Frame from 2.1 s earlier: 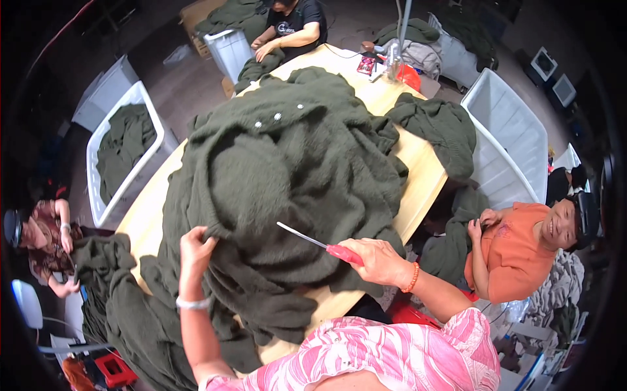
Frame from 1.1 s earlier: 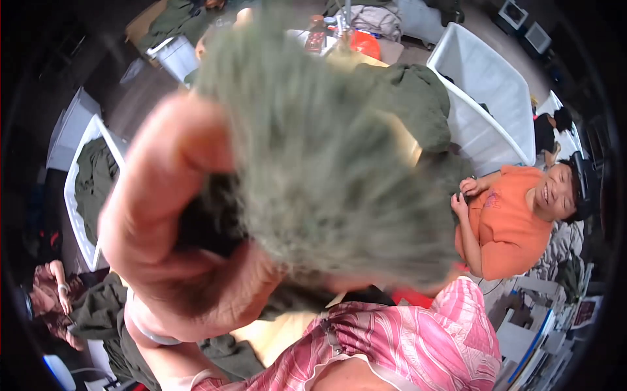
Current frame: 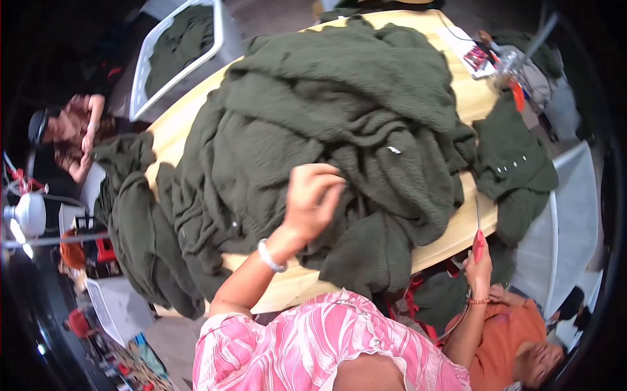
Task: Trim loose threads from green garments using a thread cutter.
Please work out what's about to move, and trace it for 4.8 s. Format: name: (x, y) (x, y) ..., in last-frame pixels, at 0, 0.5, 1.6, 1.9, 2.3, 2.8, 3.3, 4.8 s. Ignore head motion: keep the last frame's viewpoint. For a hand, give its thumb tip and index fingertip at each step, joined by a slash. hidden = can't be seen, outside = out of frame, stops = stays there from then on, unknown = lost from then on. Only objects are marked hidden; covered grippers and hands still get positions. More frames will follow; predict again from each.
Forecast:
red-handled thread cutter: (479, 238) (367, 238) (249, 251) (245, 244) (240, 254) (248, 230) (250, 260) (311, 203)
green knit cardigan: (250, 161) (250, 192) (237, 186) (234, 180) (230, 182) (231, 182) (235, 186) (200, 170)
left hand: (336, 188)/(335, 180) (231, 215)/(216, 208) (228, 189)/(221, 179) (216, 193)/(221, 184) (218, 202)/(223, 195) (225, 186)/(227, 183) (228, 216)/(219, 208) unknown
right hand: (470, 253)/(479, 234) (372, 258)/(370, 229) (266, 265)/(257, 243) (258, 260)/(254, 240) (257, 268)/(252, 249) (259, 249)/(256, 231) (263, 274)/(263, 262) (297, 233)/(305, 205)

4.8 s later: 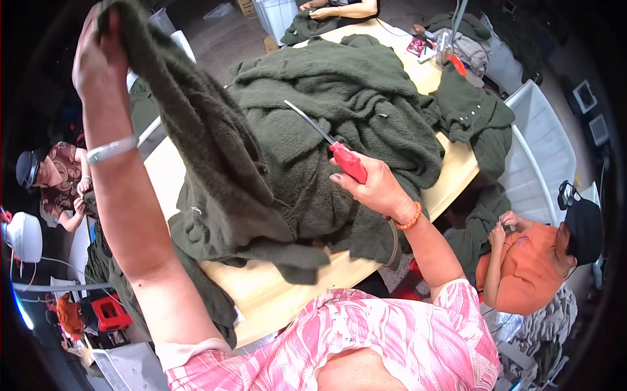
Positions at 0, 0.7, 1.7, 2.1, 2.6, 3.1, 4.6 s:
red-handled thread cutter: (339, 152) (293, 184) (354, 186) (353, 190) (281, 222) (286, 220) (346, 221)
green knit cardigan: (225, 161) (249, 202) (286, 221) (281, 222) (156, 236) (109, 260) (311, 179)
left hand: (94, 26)/(102, 17) (223, 216)/(217, 206) (237, 238)/(230, 237) (227, 221)/(229, 219) (67, 208)/(67, 191) unknown
right hand: (335, 182)/(334, 159) (295, 208)/(305, 196) (357, 209)/(352, 201) (351, 214)/(353, 206) (283, 260)/(279, 247) (283, 259)/(256, 226) (351, 234)/(356, 222)

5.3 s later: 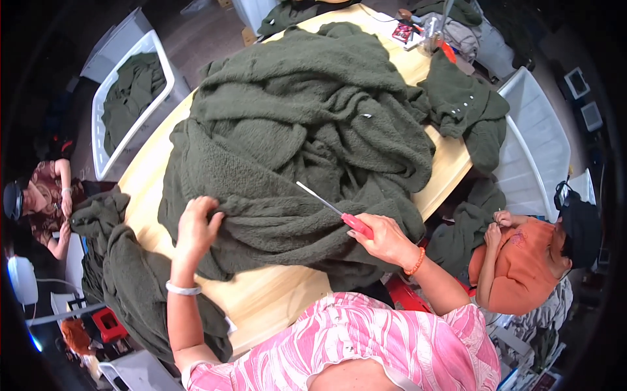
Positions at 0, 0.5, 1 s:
red-handled thread cutter: (350, 220) (325, 192) (338, 201)
green knit cardigan: (279, 210) (279, 218) (214, 231)
left hand: (223, 216)/(214, 207) (247, 226)/(246, 219) (91, 158)/(98, 147)
right hand: (351, 234)/(352, 222) (329, 215)/(316, 197) (335, 234)/(316, 215)

